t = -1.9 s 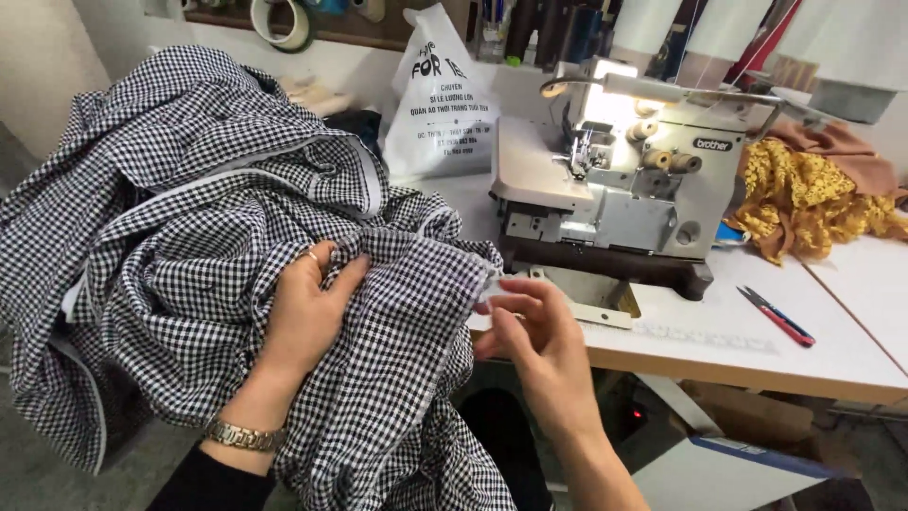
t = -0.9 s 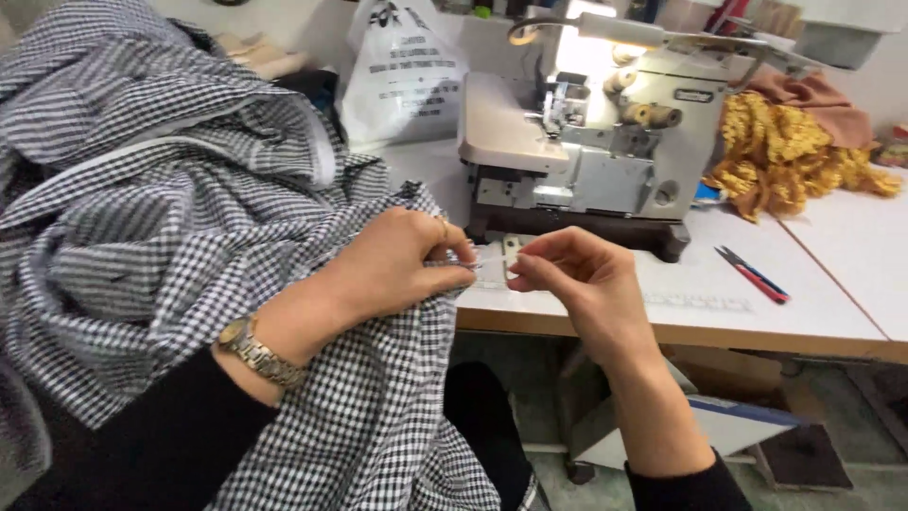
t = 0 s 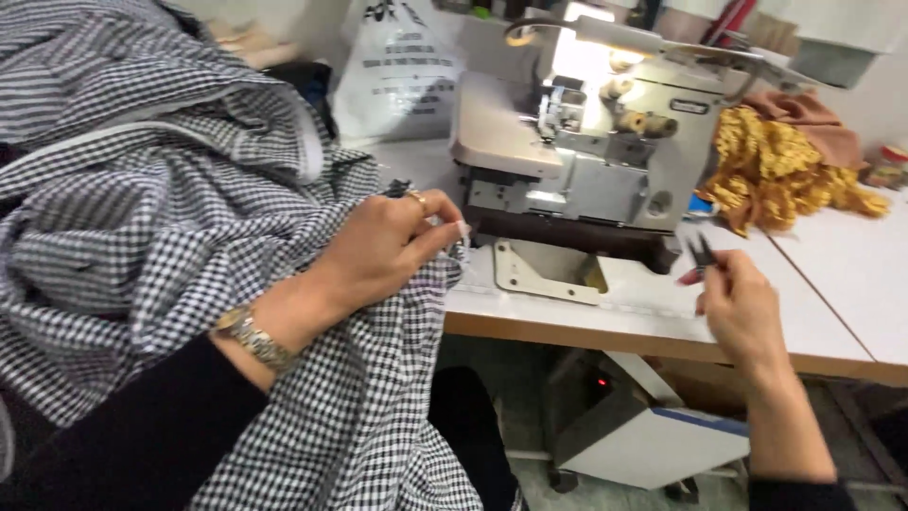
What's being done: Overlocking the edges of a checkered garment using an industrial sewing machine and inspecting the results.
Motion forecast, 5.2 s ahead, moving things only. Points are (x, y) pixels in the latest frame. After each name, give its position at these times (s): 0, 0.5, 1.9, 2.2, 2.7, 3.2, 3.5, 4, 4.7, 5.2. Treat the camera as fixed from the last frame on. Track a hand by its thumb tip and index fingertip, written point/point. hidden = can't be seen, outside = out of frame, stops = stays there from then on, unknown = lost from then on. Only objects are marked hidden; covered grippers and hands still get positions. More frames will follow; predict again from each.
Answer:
black-and-white checkered garment: (199, 255) (176, 254) (171, 250) (183, 241) (226, 244) (146, 255) (125, 259) (130, 283) (200, 296) (186, 272)
red and blue thread snips: (702, 257) (492, 296) (535, 272) (564, 247) (648, 255) (721, 281) (718, 317) stops
left hand: (464, 229)/(461, 231) (460, 219)/(460, 226) (464, 225)/(462, 232) (463, 226)/(466, 227) (457, 232)/(462, 235) (422, 200)/(441, 203) (311, 205)/(331, 188) (349, 474)/(324, 496) (325, 349)/(345, 299) (328, 265)/(343, 256)
right hand: (706, 275)/(690, 275) (472, 290)/(466, 283) (494, 287)/(502, 280) (528, 256)/(530, 255) (627, 262)/(624, 260) (696, 274)/(714, 264) (432, 388)/(439, 319) (435, 397)/(423, 324) (532, 403)/(524, 409) (361, 448)/(412, 394)

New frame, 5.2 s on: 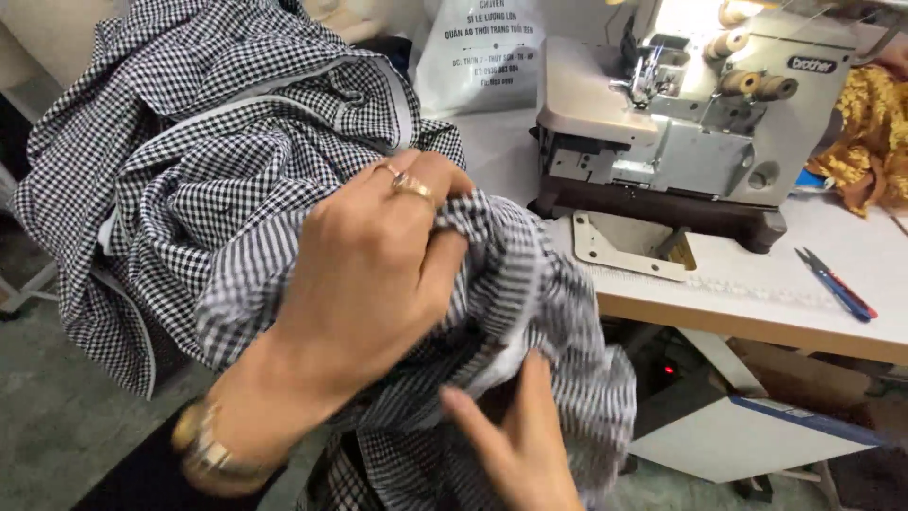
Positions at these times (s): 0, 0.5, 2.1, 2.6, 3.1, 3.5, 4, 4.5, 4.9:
black-and-white checkered garment: (326, 220) (340, 258) (392, 221) (366, 184) (278, 247) (237, 247) (332, 297) (324, 281) (340, 270)
left hand: (446, 217)/(462, 208) (278, 148)/(317, 116) outside outside outside/(73, 7) outside outside (394, 407)/(365, 382) (72, 391)/(101, 367)
right hand: (450, 391)/(493, 350) (571, 300)/(538, 310) (482, 410)/(526, 337) (720, 145)/(695, 184) (398, 492)/(374, 438) (413, 378)/(385, 358) (625, 331)/(624, 314) (611, 387)/(601, 388) (723, 385)/(709, 377)

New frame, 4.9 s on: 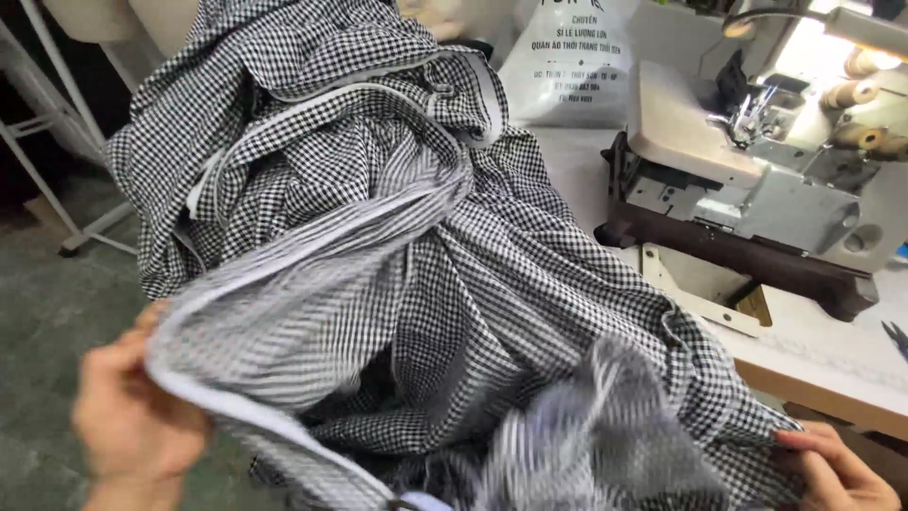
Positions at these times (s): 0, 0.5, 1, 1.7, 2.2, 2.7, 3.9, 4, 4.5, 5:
black-and-white checkered garment: (418, 270) (387, 274) (405, 304) (385, 288) (364, 244) (341, 248) (354, 191) (353, 185) (350, 144) (359, 156)
left hand: (153, 345)/(181, 326) (91, 353)/(122, 328) (343, 381)/(296, 319) (170, 322)/(165, 278) (62, 315)/(104, 281) (49, 312)/(76, 287) (173, 138)/(191, 132) (172, 139)/(190, 133) (138, 139)/(155, 127) (155, 150)/(174, 138)
right hand: (786, 453)/(770, 442) (615, 437)/(624, 399) (498, 418)/(514, 386) (338, 466)/(349, 462) (364, 341)/(367, 299) (414, 244)/(417, 225) (446, 237)/(474, 248) (441, 195)/(471, 205) (495, 208)/(503, 210) (481, 242)/(460, 250)

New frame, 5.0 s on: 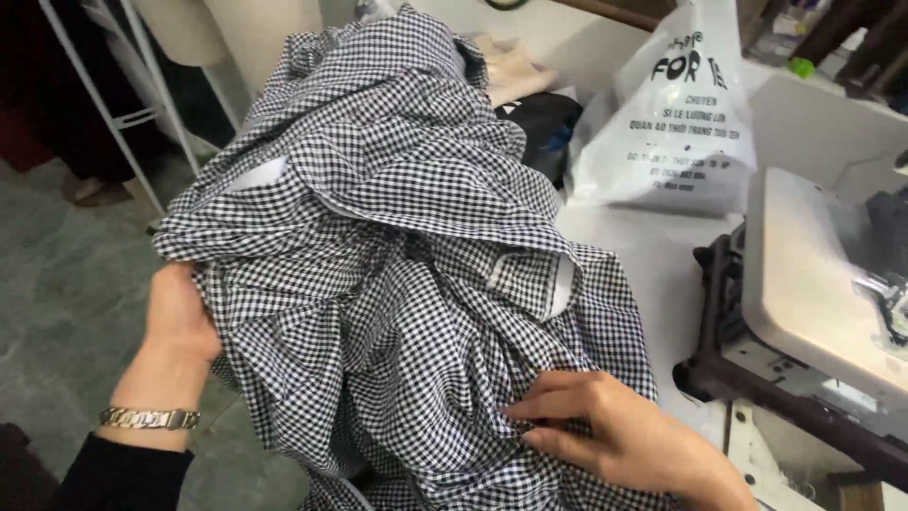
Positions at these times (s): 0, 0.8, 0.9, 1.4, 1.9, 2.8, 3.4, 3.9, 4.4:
black-and-white checkered garment: (404, 277) (411, 284) (400, 276) (389, 256) (400, 257) (390, 265) (376, 265) (374, 252) (361, 244)
left hand: (204, 242)/(227, 223) (213, 247)/(235, 227) (209, 244)/(231, 224) (194, 253)/(197, 219) (217, 270)/(210, 232) (283, 371)/(246, 285) (64, 291)/(95, 296) (50, 292)/(101, 288) (143, 340)/(178, 307)
right hand: (522, 436)/(498, 422) (525, 336)/(525, 336) (516, 320)/(530, 309) (547, 222)/(529, 192) (593, 204)/(571, 231) (610, 205)/(586, 206) (612, 214)/(588, 212) (640, 251)/(618, 180) (594, 209)/(586, 249)

